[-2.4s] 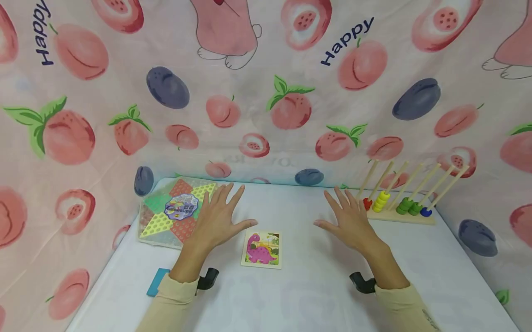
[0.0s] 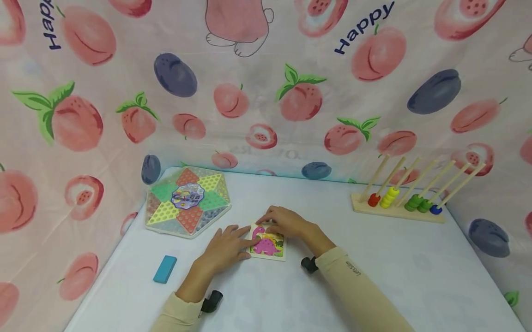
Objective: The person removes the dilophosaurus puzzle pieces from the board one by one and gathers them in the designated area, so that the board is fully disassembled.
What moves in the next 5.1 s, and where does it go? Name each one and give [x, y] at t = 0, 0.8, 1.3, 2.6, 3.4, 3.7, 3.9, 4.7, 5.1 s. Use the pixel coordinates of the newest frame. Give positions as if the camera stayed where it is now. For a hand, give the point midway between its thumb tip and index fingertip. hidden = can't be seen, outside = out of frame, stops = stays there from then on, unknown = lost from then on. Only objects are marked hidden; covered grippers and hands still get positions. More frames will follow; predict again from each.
pink dinosaur head puzzle piece: [260, 231] [260, 230] [261, 228] [275, 220] [303, 219] [308, 223] stops
right hand: [262, 228] [262, 227] [261, 226] [274, 215] [302, 219] [308, 222] stops

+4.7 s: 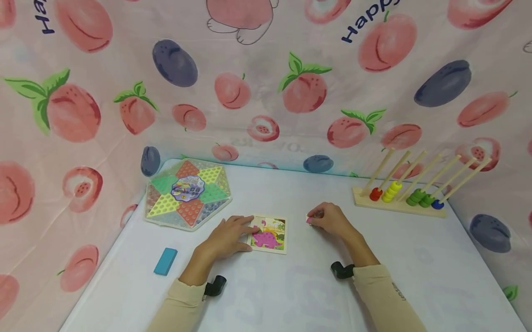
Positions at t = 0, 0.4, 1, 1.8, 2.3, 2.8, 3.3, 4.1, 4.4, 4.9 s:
cream puzzle piece with pink tab: [269, 223] [269, 223] [269, 223] [269, 223] [269, 223] [269, 222] [269, 221] [269, 221] [269, 221] [275, 214]
right hand: [309, 218] [310, 219] [310, 219] [275, 216] [265, 224] [266, 224] [267, 225] [265, 224] [264, 225] [274, 214]

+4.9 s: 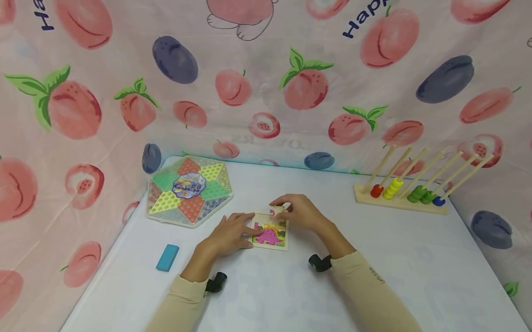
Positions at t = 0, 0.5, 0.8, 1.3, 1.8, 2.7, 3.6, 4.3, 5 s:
cream puzzle piece with pink tab: [276, 211] [313, 207] [334, 210] [331, 219] stops
right hand: [275, 212] [311, 208] [333, 213] [331, 219] [331, 218] [330, 218] [332, 218] [309, 209] [280, 222]

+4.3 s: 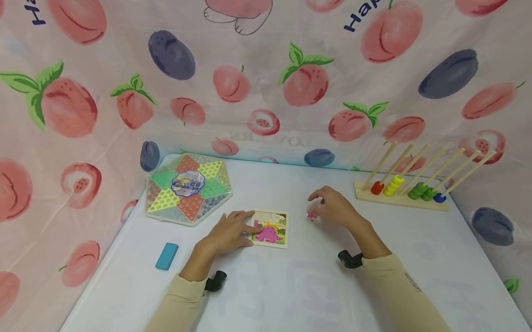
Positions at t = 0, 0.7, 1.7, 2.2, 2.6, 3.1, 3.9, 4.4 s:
puzzle piece with dark green foliage: [281, 218] [281, 218] [281, 218] [281, 218] [281, 218] [281, 220] [286, 214] [317, 210]
right hand: [309, 206] [280, 220] [279, 224] [279, 223] [279, 223] [278, 224] [284, 216] [314, 211]

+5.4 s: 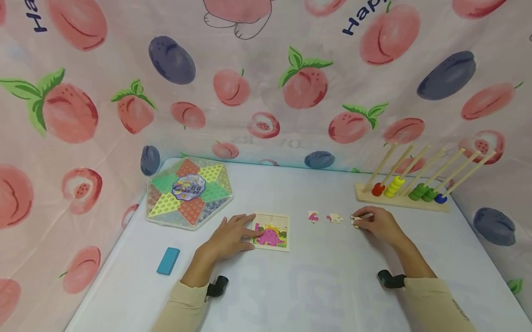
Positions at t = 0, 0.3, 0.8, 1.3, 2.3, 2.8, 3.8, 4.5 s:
right hand: [354, 219] [355, 220] [356, 220] [355, 218] [318, 210] [273, 223] [264, 230] [264, 231]

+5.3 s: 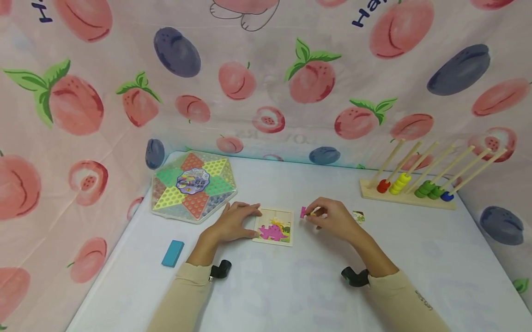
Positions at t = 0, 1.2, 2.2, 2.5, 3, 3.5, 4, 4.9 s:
pink dinosaur neck puzzle piece: [304, 213] [316, 230] [315, 230] [314, 230] hidden hidden hidden hidden
right hand: [307, 217] [320, 231] [319, 233] [312, 227] [286, 220] [274, 228] stops

